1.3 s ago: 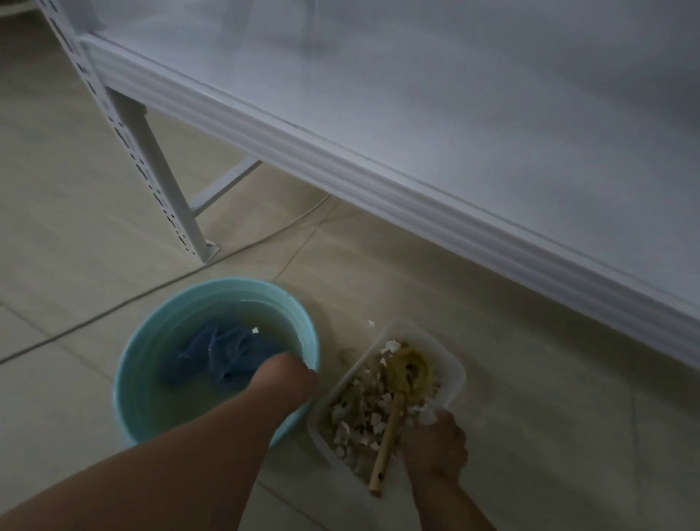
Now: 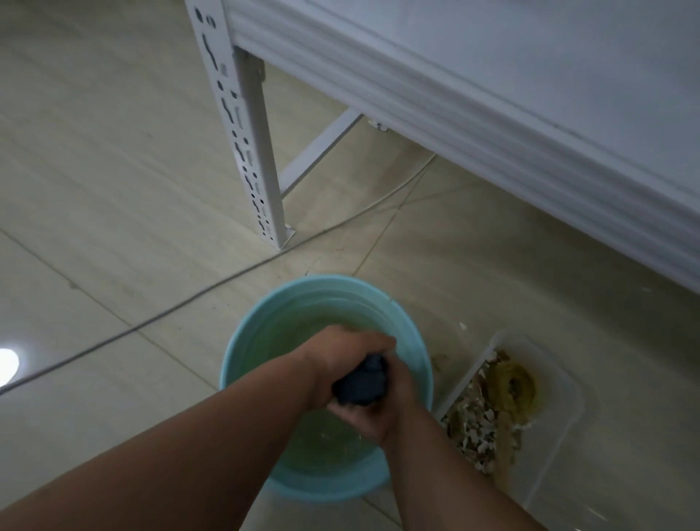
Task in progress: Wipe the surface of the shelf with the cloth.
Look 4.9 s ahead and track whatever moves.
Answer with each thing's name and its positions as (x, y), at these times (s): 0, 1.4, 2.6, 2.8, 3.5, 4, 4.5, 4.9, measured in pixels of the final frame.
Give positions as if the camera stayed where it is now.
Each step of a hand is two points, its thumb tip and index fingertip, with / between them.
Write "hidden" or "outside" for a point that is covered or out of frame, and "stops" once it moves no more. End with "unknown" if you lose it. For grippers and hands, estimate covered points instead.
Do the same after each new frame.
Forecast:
blue cloth: (362, 381) hidden (380, 368) (393, 374) hidden hidden hidden hidden
left hand: (393, 347)/(386, 362) (377, 325)/(372, 351) (391, 306)/(393, 323) (414, 315)/(404, 328) unknown
right hand: (367, 345)/(340, 349) (354, 333)/(348, 340) (382, 312)/(348, 330) (401, 330)/(375, 343) unknown

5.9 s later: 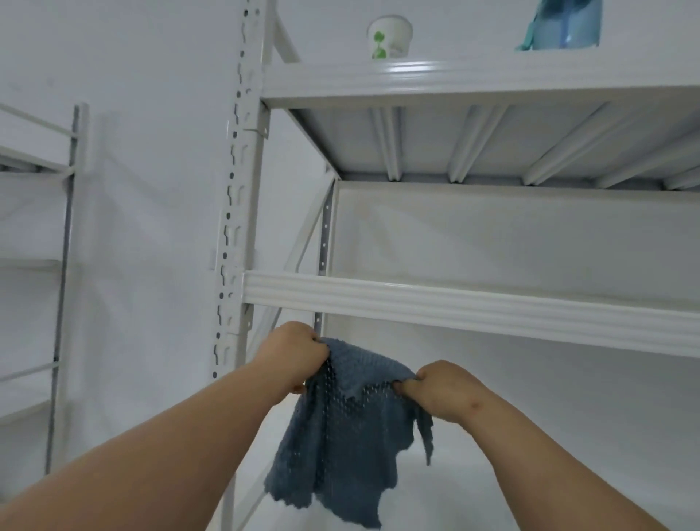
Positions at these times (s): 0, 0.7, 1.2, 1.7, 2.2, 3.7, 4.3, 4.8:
blue cloth: (348, 427) (340, 282) (338, 308) (334, 303) (329, 315) (342, 289) (412, 296) (375, 245)
left hand: (312, 349)/(315, 361) (298, 219)/(304, 222) (330, 263)/(332, 272) (314, 270)/(319, 277) (330, 266)/(339, 268) (323, 266)/(316, 280) (389, 274)/(386, 278) (346, 211)/(346, 216)
right hand: (397, 381)/(416, 405) (392, 225)/(387, 232) (323, 270)/(334, 281) (336, 268)/(343, 280) (343, 276)/(345, 287) (334, 270)/(343, 287) (412, 276)/(414, 283) (397, 214)/(397, 217)

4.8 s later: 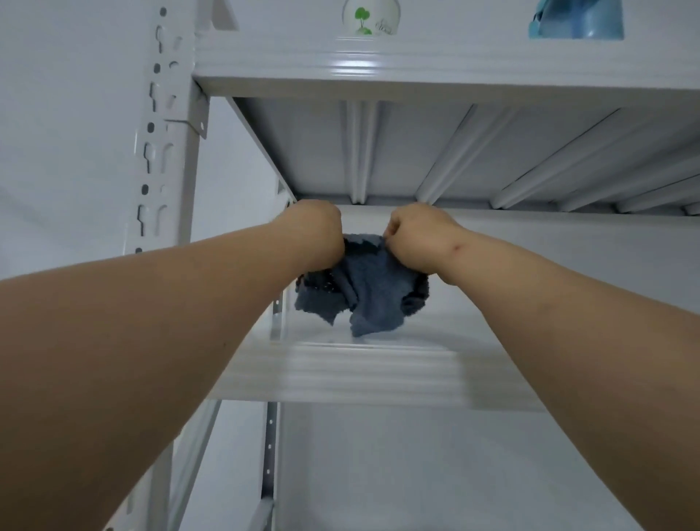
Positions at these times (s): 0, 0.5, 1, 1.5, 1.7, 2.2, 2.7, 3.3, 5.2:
blue cloth: (364, 285) (345, 326) (313, 317) (311, 313) (322, 308) (351, 311) (371, 325) (402, 331) (463, 324)
left hand: (324, 241)/(322, 247) (308, 323)/(321, 313) (286, 302)/(280, 302) (286, 304)/(293, 309) (304, 308)/(305, 304) (342, 305)/(332, 315) (349, 320)/(356, 323) (396, 329)/(384, 325) (442, 313)/(430, 308)
right hand: (394, 244)/(390, 248) (368, 319)/(340, 324) (329, 313)/(309, 306) (332, 313)/(316, 310) (334, 312)/(345, 312) (374, 313)/(379, 316) (401, 323)/(371, 318) (418, 334)/(422, 337) (487, 313)/(469, 314)

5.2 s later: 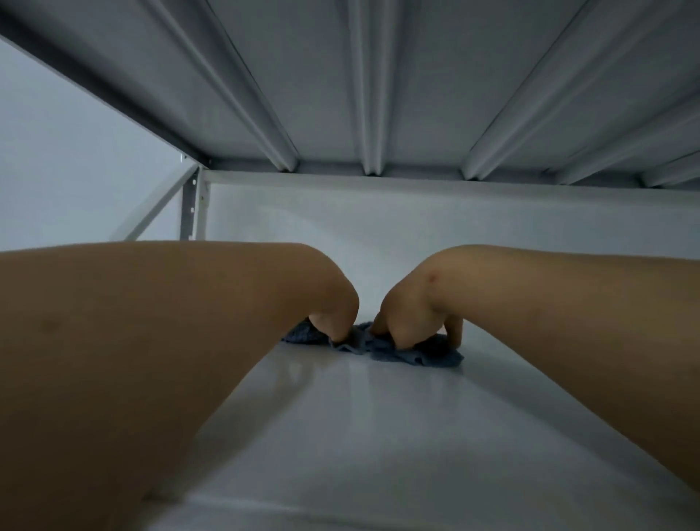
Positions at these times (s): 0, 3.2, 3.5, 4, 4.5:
blue cloth: (372, 345) (413, 355) (398, 361) (403, 364) (399, 379)
left hand: (338, 329)/(332, 317) (381, 372)/(386, 349) (389, 355)/(398, 352) (390, 353)/(395, 338) (389, 349)/(398, 356)
right hand: (403, 333)/(388, 329) (472, 375)/(440, 376) (474, 369)/(432, 372) (459, 368)/(427, 370) (450, 370)/(430, 385)

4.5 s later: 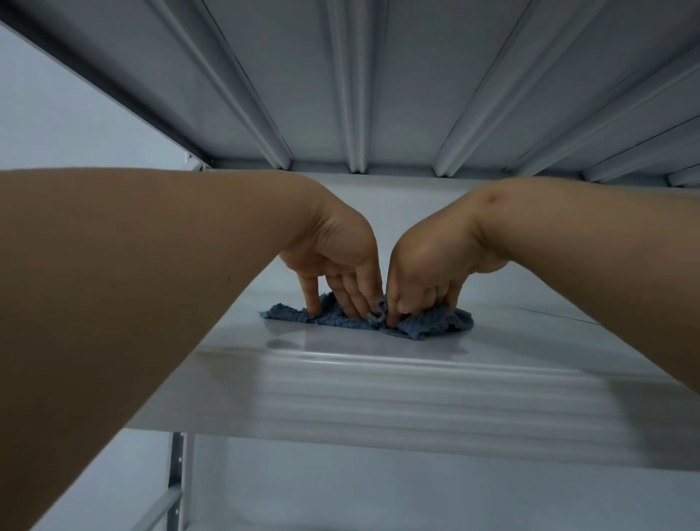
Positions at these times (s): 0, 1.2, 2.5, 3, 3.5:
blue cloth: (372, 319) (366, 328) (575, 336) (516, 317) (482, 306)
left hand: (364, 296)/(372, 306) (376, 321)/(373, 324) (599, 324)/(570, 320) unknown
right hand: (406, 307)/(394, 322) (434, 340)/(400, 333) (632, 336)/(586, 327) unknown

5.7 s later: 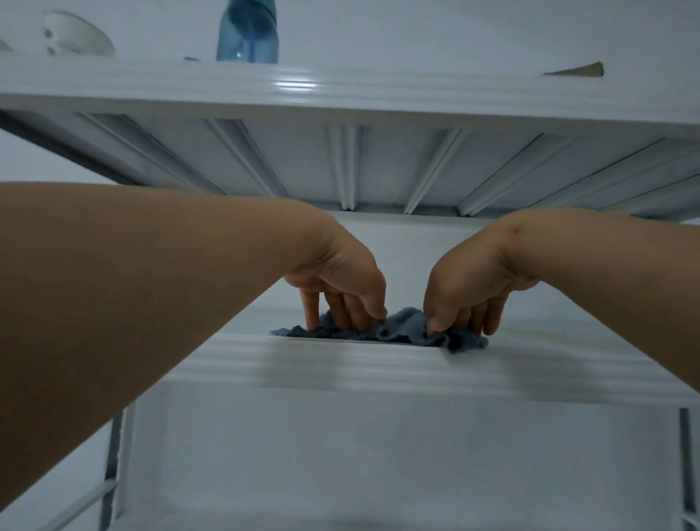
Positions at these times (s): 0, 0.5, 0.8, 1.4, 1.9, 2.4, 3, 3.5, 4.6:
blue cloth: (388, 331) (454, 343) (527, 356) (511, 350) (486, 331) (475, 324) (490, 340) (482, 337) (478, 330)
left hand: (376, 318)/(374, 324) (432, 336)/(411, 342) (488, 342)/(470, 357) (477, 325)/(461, 333) (470, 321)/(449, 321) (469, 318)/(466, 338) (477, 336)/(458, 321) (468, 331)/(450, 318) (470, 336)/(452, 329)
right hand: (436, 331)/(438, 331) (466, 344)/(462, 349) (532, 351)/(541, 346) (503, 344)/(514, 344) (497, 339)/(511, 348) (483, 322)/(473, 333) (494, 331)/(508, 340) (495, 337)/(504, 346) (498, 337)/(507, 344)

